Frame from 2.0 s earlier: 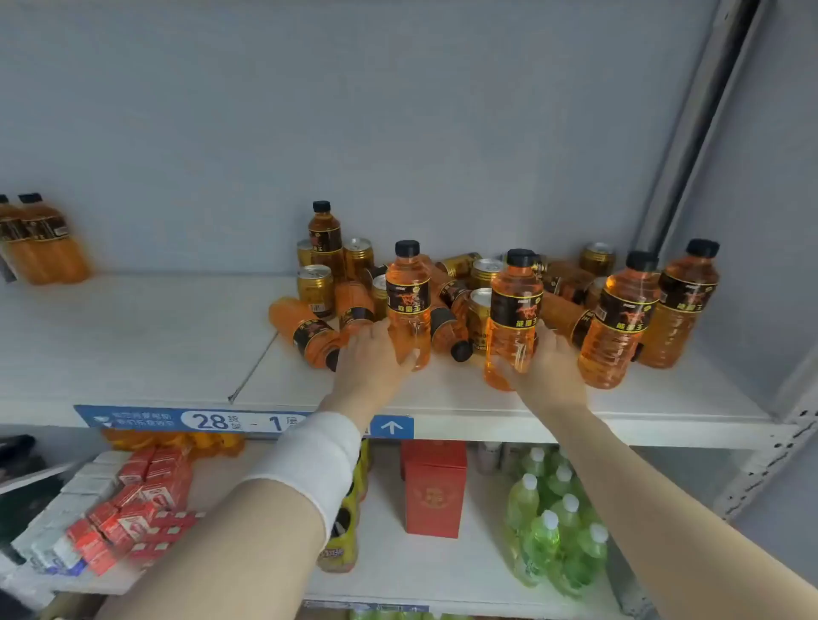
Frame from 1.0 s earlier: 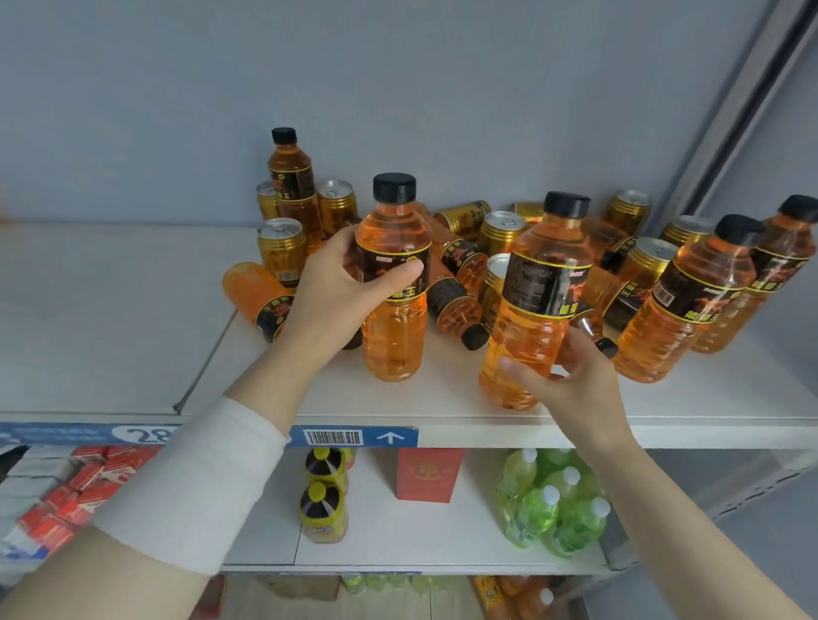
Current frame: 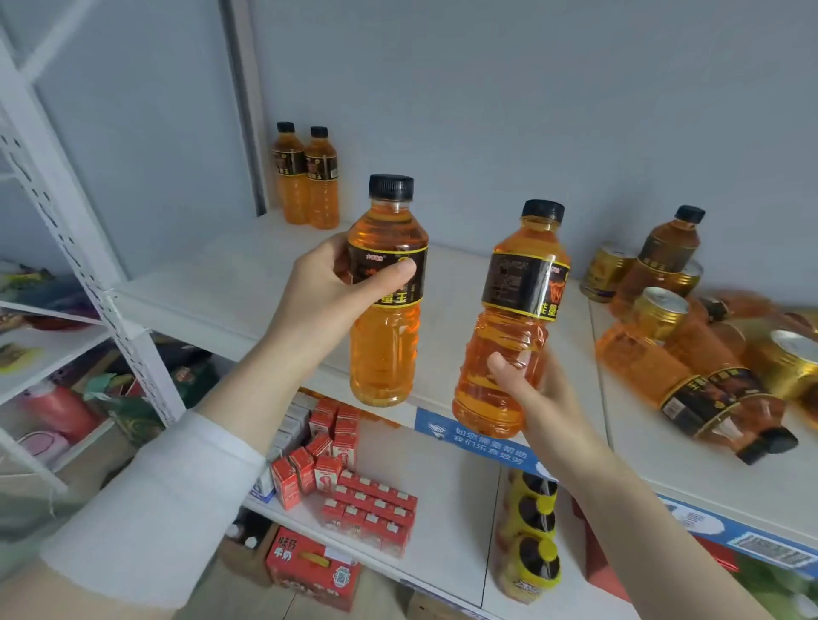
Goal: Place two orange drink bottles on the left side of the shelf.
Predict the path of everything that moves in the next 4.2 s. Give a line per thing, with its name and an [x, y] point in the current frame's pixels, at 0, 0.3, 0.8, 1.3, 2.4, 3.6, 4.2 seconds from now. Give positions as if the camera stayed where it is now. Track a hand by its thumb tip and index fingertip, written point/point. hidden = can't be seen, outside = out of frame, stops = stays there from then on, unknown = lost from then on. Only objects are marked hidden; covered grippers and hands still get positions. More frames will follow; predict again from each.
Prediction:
orange drink bottle: [386, 291] [331, 244] [254, 201] [270, 192] [277, 184] hidden hidden
orange drink bottle: [514, 320] [430, 263] [331, 215] [321, 203] [310, 193] stops
left hand: [418, 265]/[403, 243] [352, 220]/[343, 202] [264, 182]/[259, 170] [273, 177]/[272, 166] [273, 175]/[252, 155] outside outside
right hand: [484, 351]/[490, 323] [409, 290]/[420, 264] [304, 238]/[335, 220] [293, 225]/[332, 208] [313, 222]/[352, 203] outside outside

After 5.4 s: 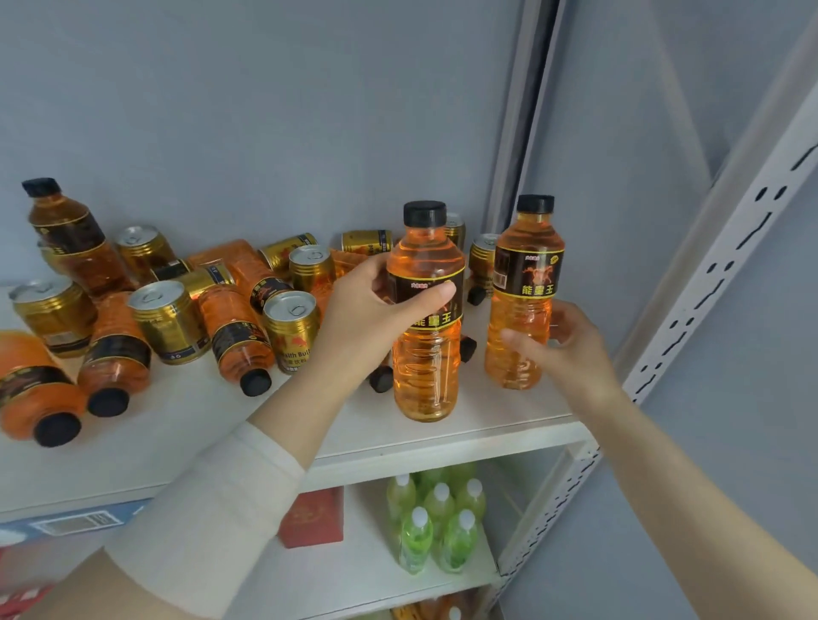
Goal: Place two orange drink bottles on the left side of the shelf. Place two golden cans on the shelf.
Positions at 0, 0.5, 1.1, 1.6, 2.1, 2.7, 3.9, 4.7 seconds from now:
orange drink bottle: [426, 311] outside outside outside outside outside outside outside
orange drink bottle: [524, 293] [104, 284] outside outside outside outside outside outside
left hand: [458, 286]/[430, 258] outside outside outside outside outside outside outside
right hand: [499, 328]/[526, 298] [135, 338]/[202, 293] outside outside outside outside outside outside

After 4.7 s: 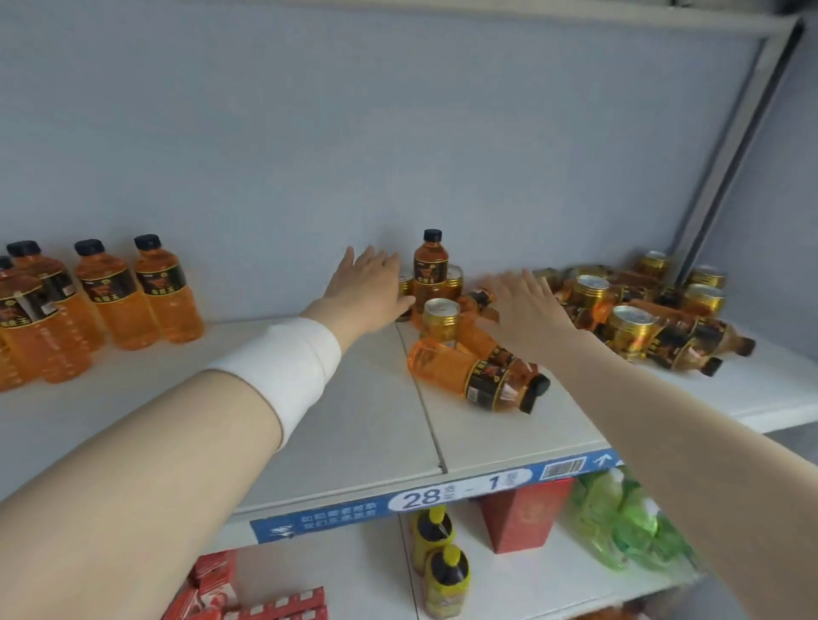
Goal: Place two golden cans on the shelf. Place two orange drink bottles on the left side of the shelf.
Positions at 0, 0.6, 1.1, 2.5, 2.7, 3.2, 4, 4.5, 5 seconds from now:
golden can: [529, 334] [529, 334] [535, 328] [302, 315] [237, 332] [233, 321] [230, 313] stops
golden can: [629, 332] [629, 332] [626, 334] [407, 300] [339, 315] [297, 315] [280, 307] stops
left hand: [412, 291]/[397, 251] [576, 316]/[555, 280] [549, 334]/[518, 302] [326, 298]/[289, 285] [265, 318]/[229, 305] [252, 312]/[220, 301] [252, 307]/[210, 290] [298, 267]/[276, 230] [493, 322]/[478, 287]
right hand: [476, 310]/[488, 270] [638, 338]/[657, 303] [616, 344]/[631, 306] [397, 294]/[407, 277] [327, 310]/[346, 291] [284, 316]/[308, 290] [265, 317]/[297, 287] [357, 269]/[369, 232] [527, 300]/[534, 264]

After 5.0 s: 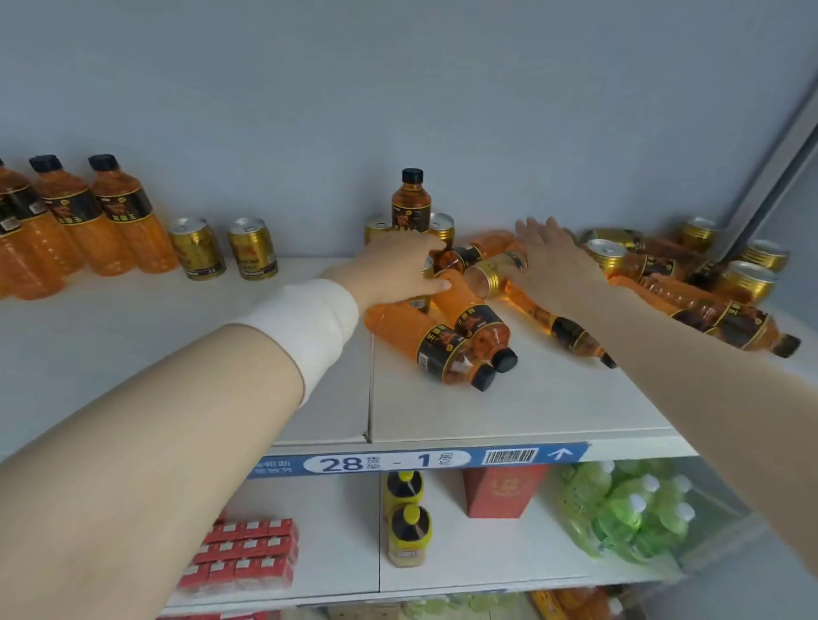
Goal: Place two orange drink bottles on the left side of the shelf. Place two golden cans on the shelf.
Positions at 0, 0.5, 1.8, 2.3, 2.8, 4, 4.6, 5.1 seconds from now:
orange drink bottle: [428, 343] [435, 346] [425, 303] [406, 300] [127, 274] [60, 241] [52, 231] [54, 242]
orange drink bottle: [470, 320] [470, 312] [521, 291] [512, 290] [257, 262] [128, 235] [116, 230] [117, 232]
left hand: [453, 283]/[447, 240] [433, 378]/[452, 328] [448, 302]/[410, 270] [437, 309]/[399, 275] [138, 272]/[87, 247] [69, 232]/[24, 218] [75, 235]/[13, 209] [173, 257]/[142, 203]
right hand: [502, 261]/[520, 217] [468, 325]/[501, 321] [490, 299]/[527, 253] [487, 320]/[518, 287] [228, 305]/[257, 277] [104, 261]/[145, 233] [98, 264]/[150, 233] [249, 273]/[269, 220]

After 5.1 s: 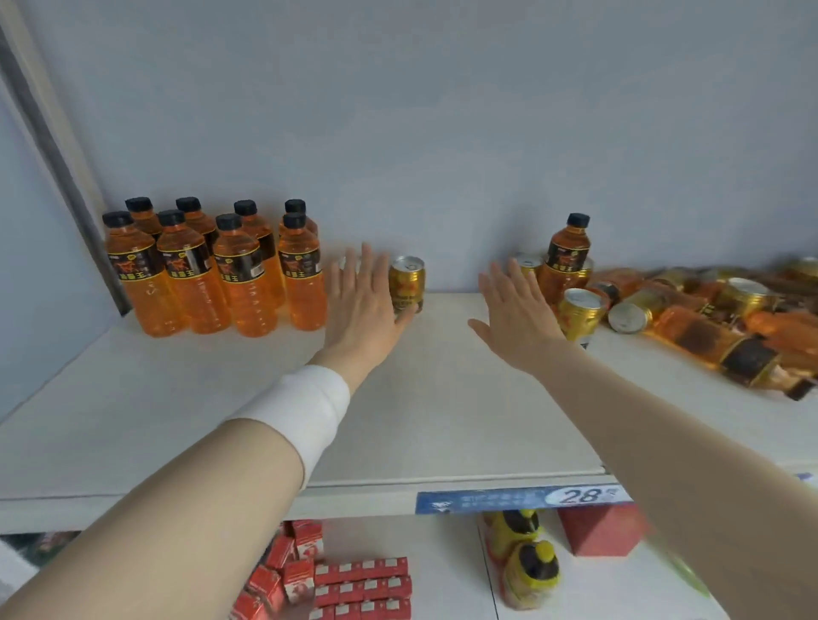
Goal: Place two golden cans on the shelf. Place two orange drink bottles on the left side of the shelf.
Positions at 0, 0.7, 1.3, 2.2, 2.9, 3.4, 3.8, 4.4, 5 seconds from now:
golden can: [527, 270] [527, 270] [520, 278] [453, 289] stops
golden can: [579, 317] [579, 317] [567, 323] [505, 300] [501, 288] stops
orange drink bottle: [722, 346] [722, 346] [722, 346] [722, 346] [722, 346] [722, 346] [713, 351] [699, 357] [697, 354]
left hand: [413, 296]/[379, 246] [616, 306]/[581, 260] [536, 276]/[506, 262] [473, 286]/[446, 263] [466, 288]/[466, 259] [491, 280]/[479, 240] [600, 270]/[589, 226] [760, 383]/[769, 327] [776, 380]/[785, 335]
right hand: [469, 310]/[483, 261] [660, 338]/[680, 288] [557, 325]/[588, 290] [495, 297]/[517, 271] [491, 300]/[519, 272] [508, 302]/[532, 276] [633, 298]/[628, 269] outside outside

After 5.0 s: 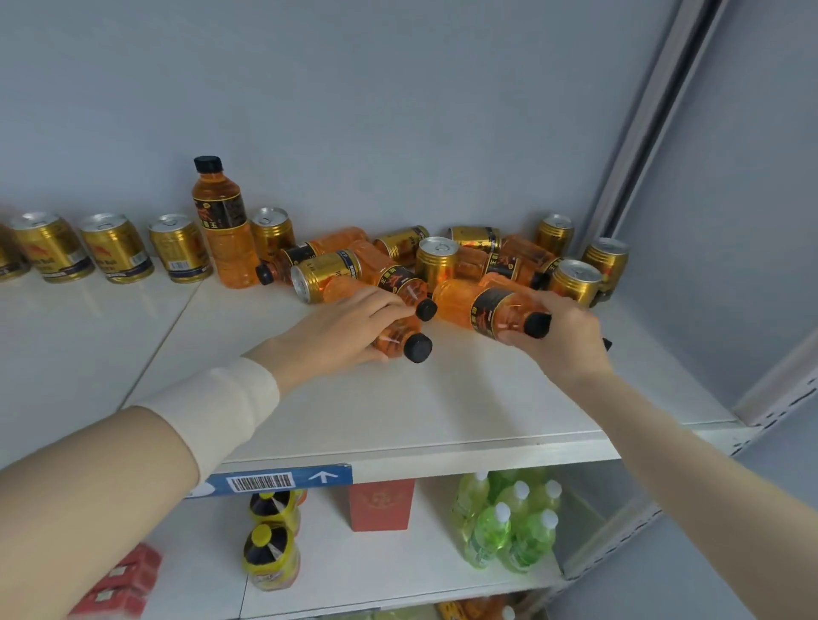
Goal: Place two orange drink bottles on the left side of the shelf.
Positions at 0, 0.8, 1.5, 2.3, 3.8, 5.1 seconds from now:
orange drink bottle: [381, 325] [383, 291] [272, 263] outside outside outside
orange drink bottle: [488, 308] [466, 267] [449, 258] outside outside outside
left hand: [389, 354]/[412, 303] [411, 275]/[377, 242] [299, 243]/[280, 216] outside outside outside
right hand: [501, 327]/[524, 285] [450, 258]/[484, 215] [424, 268]/[450, 254] outside outside [62, 353]/[119, 284]

